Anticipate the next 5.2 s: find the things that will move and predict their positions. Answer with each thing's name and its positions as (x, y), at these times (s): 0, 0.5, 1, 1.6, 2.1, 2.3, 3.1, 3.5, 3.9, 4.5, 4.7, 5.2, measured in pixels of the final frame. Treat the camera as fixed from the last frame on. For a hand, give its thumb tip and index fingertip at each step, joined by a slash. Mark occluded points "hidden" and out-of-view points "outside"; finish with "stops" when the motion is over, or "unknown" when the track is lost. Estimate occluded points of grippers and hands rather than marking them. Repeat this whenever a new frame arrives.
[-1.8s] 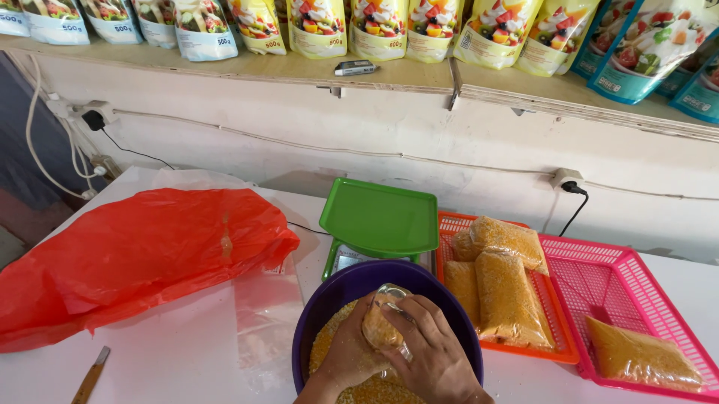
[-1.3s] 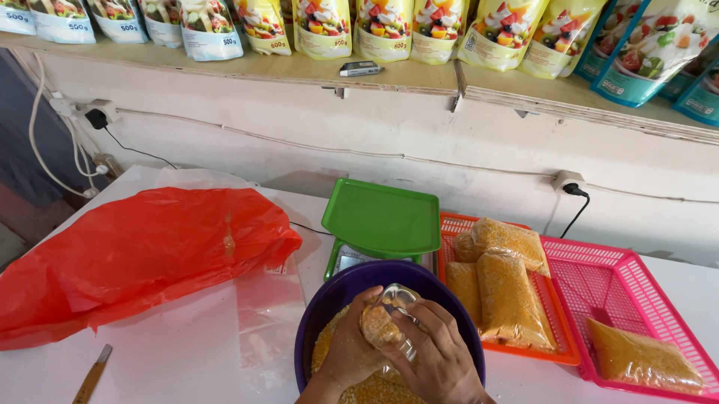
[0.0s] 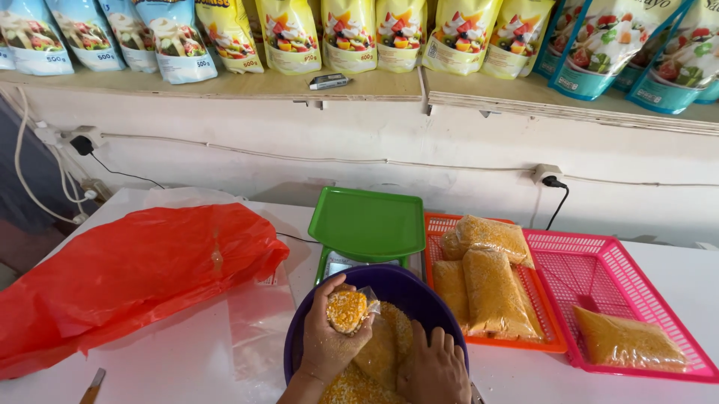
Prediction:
clear glass mug: hidden hidden hidden hidden hidden hidden (368, 365) (413, 322) hidden hidden hidden hidden
clear plastic bag of yellow crumbs: (371, 342) (372, 337) (380, 326) (379, 323) (379, 344) (379, 331) (353, 320) (349, 319) (345, 315) (343, 319) (334, 331) (328, 327)
clear bottle-top funnel: (346, 310) (355, 293) (362, 279) (364, 282) (368, 302) (361, 290) (322, 297) (320, 302) (314, 299) (304, 307) (315, 337) (318, 319)
left hand: (370, 320)/(343, 276) (380, 305)/(352, 256) (390, 292)/(358, 238) (394, 296)/(368, 246) (394, 311)/(366, 263) (390, 301)/(362, 257) (347, 299)/(319, 267) (341, 304)/(315, 272) (339, 304)/(312, 272) (329, 308)/(297, 283) (339, 333)/(304, 307) (343, 320)/(316, 293)
right hand: (403, 378)/(418, 315) (408, 360)/(418, 312) (401, 368)/(418, 313) (401, 369)/(416, 314) (407, 354)/(416, 313) (409, 351)/(415, 313) (353, 378)/(356, 366) (398, 339)/(408, 316) (366, 390)/(387, 345) (349, 376)/(360, 343) (386, 357)/(396, 328) (386, 376)/(393, 348)

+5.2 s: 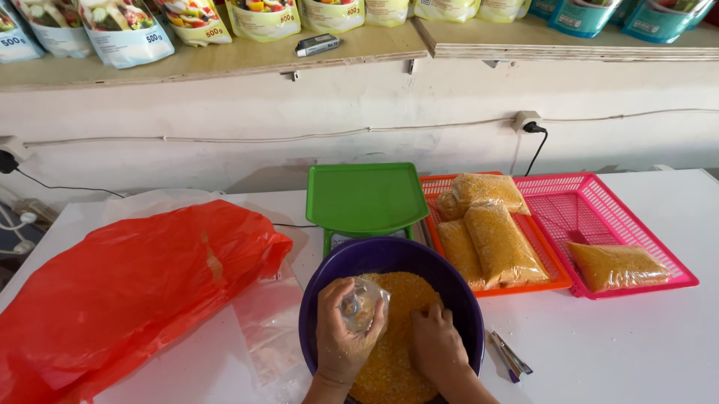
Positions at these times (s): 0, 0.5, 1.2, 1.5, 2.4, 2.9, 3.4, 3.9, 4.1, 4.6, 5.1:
clear glass mug: hidden (386, 366) (426, 291) (418, 287) (418, 291) (410, 298) (403, 304) (398, 301) (395, 298) (404, 285) (426, 319)
clear plastic bag of yellow crumbs: (368, 314) (372, 313) (392, 329) (400, 332) (396, 341) (396, 343) (396, 343) (398, 338) (393, 338) (395, 330) (390, 326)
clear bottle-top funnel: (356, 307) (348, 303) (383, 319) (390, 323) (395, 321) (395, 325) (393, 324) (392, 319) (386, 315) (383, 312) (378, 307)
left hand: (380, 303)/(351, 281) (374, 301)/(336, 277) (409, 333)/(376, 277) (411, 345)/(380, 275) (417, 344)/(390, 276) (419, 346)/(392, 277) (413, 348)/(391, 277) (420, 339)/(391, 277) (417, 333)/(384, 276) (413, 332)/(382, 276) (405, 317)/(371, 273)
right hand: (416, 346)/(417, 317) (403, 357)/(399, 345) (444, 285)/(446, 275) (432, 286)/(443, 268) (417, 310)/(435, 274) (414, 320)/(430, 281) (405, 329)/(418, 291) (392, 336)/(406, 303) (384, 337)/(398, 306) (390, 322)/(418, 290) (429, 324)/(434, 290)

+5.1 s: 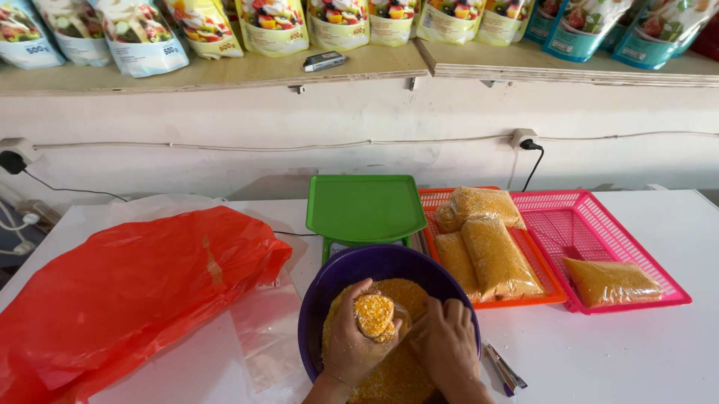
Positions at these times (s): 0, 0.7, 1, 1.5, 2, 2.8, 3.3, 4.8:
clear plastic bag of yellow crumbs: (384, 333) (390, 320) (396, 308) (392, 296) (405, 300) (403, 306) (398, 298) (361, 310)
clear bottle-top funnel: (373, 314) (374, 308) (380, 294) (379, 279) (392, 269) (386, 276) (382, 290) (351, 304)
left hand: (399, 324)/(368, 280) (398, 313)/(369, 274) (405, 301)/(372, 255) (405, 288)/(372, 239) (422, 281)/(386, 222) (416, 289)/(384, 229) (410, 297)/(381, 242) (383, 313)/(336, 265)
right hand: (423, 333)/(430, 299) (416, 336)/(418, 311) (413, 343)/(418, 312) (410, 347)/(417, 311) (409, 348)/(417, 310) (410, 339)/(416, 308) (410, 343)/(416, 301) (419, 310)/(412, 296)

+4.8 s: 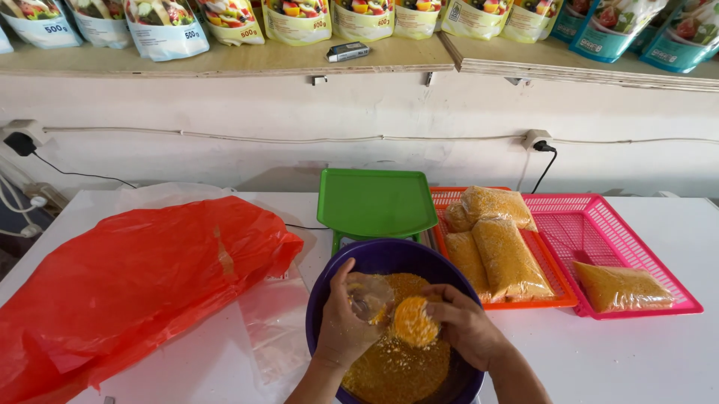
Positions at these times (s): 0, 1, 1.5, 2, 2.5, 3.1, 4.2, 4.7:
clear glass mug: (417, 320) (414, 299) (405, 300) (401, 297) (405, 292) (427, 332) hidden hidden
clear plastic bag of yellow crumbs: (373, 305) (391, 330) (389, 336) (389, 333) (388, 333) (382, 329) (400, 309) (392, 308)
clear bottle-top funnel: (363, 299) (389, 314) (387, 320) (388, 314) (383, 309) (367, 300) (384, 285) (372, 285)
left hand: (394, 309)/(348, 259) (404, 340)/(384, 273) (401, 339)/(384, 274) (409, 335)/(386, 277) (404, 331)/(377, 273) (394, 314)/(364, 267) (411, 298)/(379, 249) (404, 298)/(361, 250)
right hand: (430, 307)/(422, 293) (411, 309)/(432, 278) (395, 321)/(415, 282) (384, 326)/(397, 293) (382, 326)/(407, 295) (418, 339)/(441, 291) (404, 357)/(416, 328) (402, 353)/(416, 330)

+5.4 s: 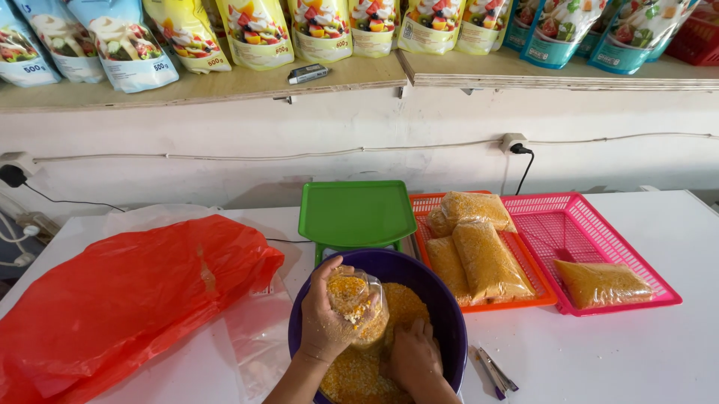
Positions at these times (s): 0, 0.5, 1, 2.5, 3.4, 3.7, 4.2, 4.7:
clear glass mug: hidden hidden hidden hidden hidden (391, 328) (390, 285) (387, 276)
clear plastic bag of yellow crumbs: (366, 314) (366, 316) (364, 319) (375, 311) (351, 326) (344, 328) (364, 333) (364, 332)
clear bottle-top funnel: (348, 292) (352, 295) (349, 298) (362, 287) (320, 296) (328, 297) (349, 306) (352, 307)
left hand: (374, 299)/(338, 257) (380, 306)/(339, 259) (376, 306)/(340, 265) (393, 290)/(359, 253) (347, 294)/(309, 272) (351, 298)/(314, 269) (368, 321)/(341, 274) (372, 320)/(344, 275)
right hand: (386, 364)/(399, 338) (387, 358)/(398, 337) (386, 359)/(398, 337) (387, 359)/(398, 336) (375, 372)/(375, 356) (393, 315)/(396, 309) (385, 280)/(408, 263) (374, 280)/(405, 254)

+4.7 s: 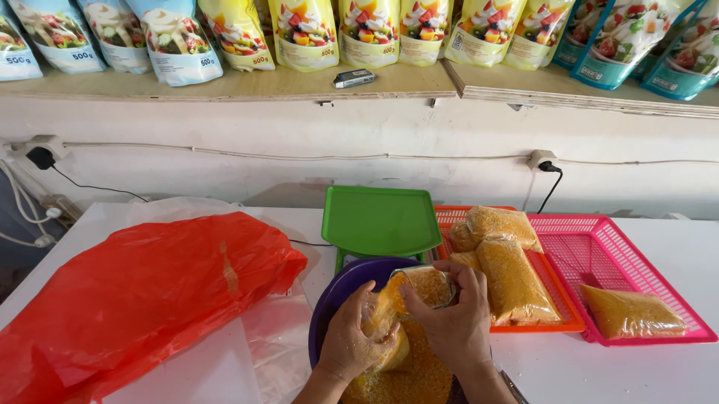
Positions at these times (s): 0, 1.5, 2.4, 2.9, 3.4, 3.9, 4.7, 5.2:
clear glass mug: (419, 288) (408, 285) hidden hidden hidden hidden (443, 366) (443, 366)
clear plastic bag of yellow crumbs: (389, 342) (387, 345) (385, 331) (424, 309) (456, 303) (450, 300) (419, 284) (421, 299)
clear bottle-top funnel: (377, 315) (376, 317) (365, 296) (433, 281) (475, 264) (442, 258) (411, 341) (397, 382)
left hand: (397, 330)/(370, 282) (396, 334)/(373, 283) (391, 303)/(359, 261) (462, 292)/(427, 235) (505, 268)/(461, 213) (471, 260)/(429, 219) (414, 373)/(385, 333) (404, 302)/(407, 283)
right hand: (406, 291)/(439, 266) (388, 298)/(419, 265) (399, 391)/(418, 319) (390, 340)/(403, 285) (413, 331)/(431, 273) (434, 347)/(428, 288) (431, 333)/(421, 288) (432, 346)/(418, 299)

